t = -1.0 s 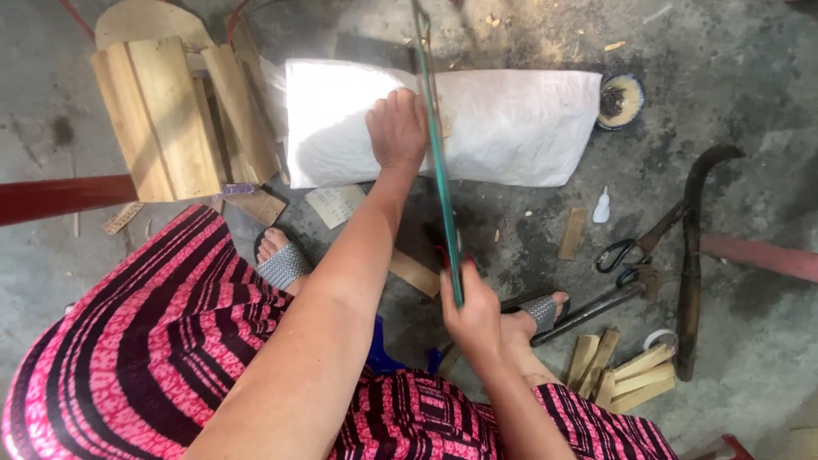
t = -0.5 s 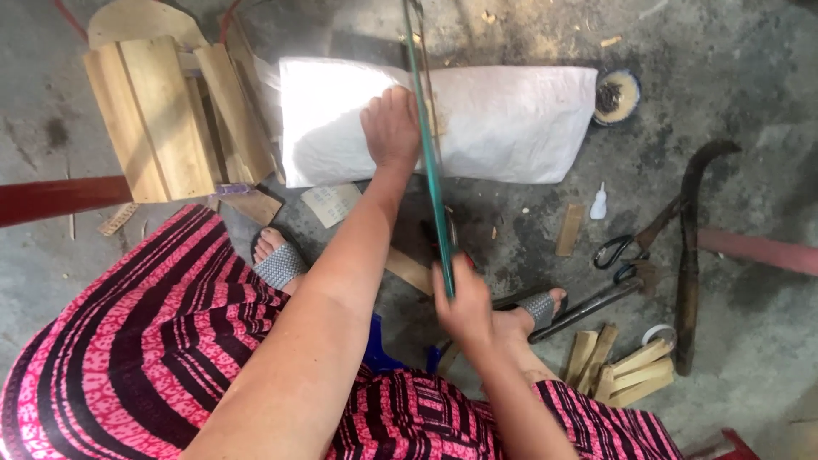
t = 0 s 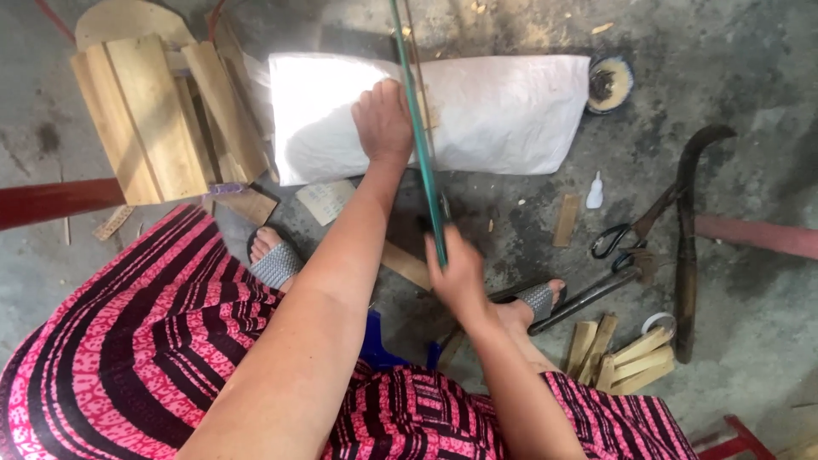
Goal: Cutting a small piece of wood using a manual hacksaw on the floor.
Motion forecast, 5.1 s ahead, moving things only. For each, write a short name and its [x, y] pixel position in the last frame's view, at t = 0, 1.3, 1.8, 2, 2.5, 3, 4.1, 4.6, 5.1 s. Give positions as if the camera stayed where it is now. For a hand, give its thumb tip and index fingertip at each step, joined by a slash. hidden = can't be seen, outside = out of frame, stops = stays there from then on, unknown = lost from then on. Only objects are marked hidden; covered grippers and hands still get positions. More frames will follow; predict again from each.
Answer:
green-framed hacksaw: [418, 118] [426, 153] [423, 140] [415, 73] [419, 101] [416, 110] [417, 114] [409, 86] [401, 75]
right hand: [428, 242]/[432, 247] [432, 282]/[442, 271] [425, 264]/[433, 258] [419, 197]/[429, 211] [422, 228]/[433, 238] [425, 241]/[433, 248] [425, 239]/[432, 247] [421, 211]/[432, 222] [410, 205]/[423, 209]

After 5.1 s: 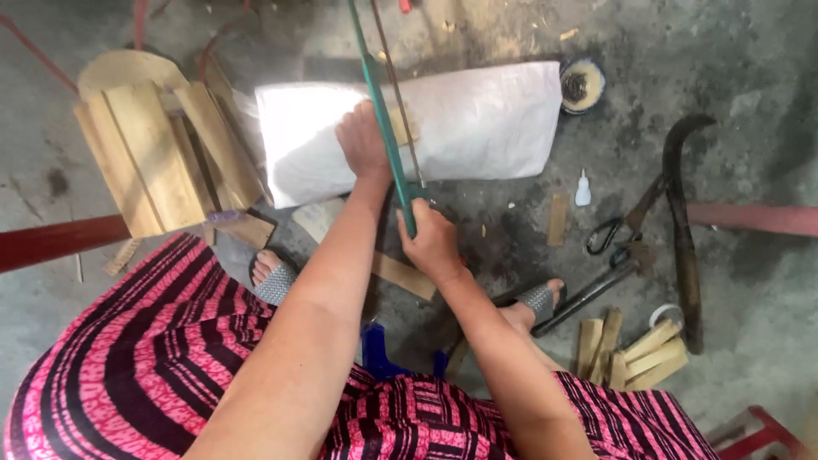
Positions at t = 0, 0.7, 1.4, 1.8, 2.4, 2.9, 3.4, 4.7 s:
green-framed hacksaw: [377, 93] [407, 96] [364, 77] [391, 139] [394, 141] [387, 119] [377, 94] [381, 104]
right hand: [396, 215]/[410, 217] [411, 210]/[416, 220] [389, 195]/[407, 202] [411, 259]/[424, 261] [416, 264]/[428, 266] [411, 233]/[421, 237] [400, 212]/[413, 219] [405, 217]/[417, 224]

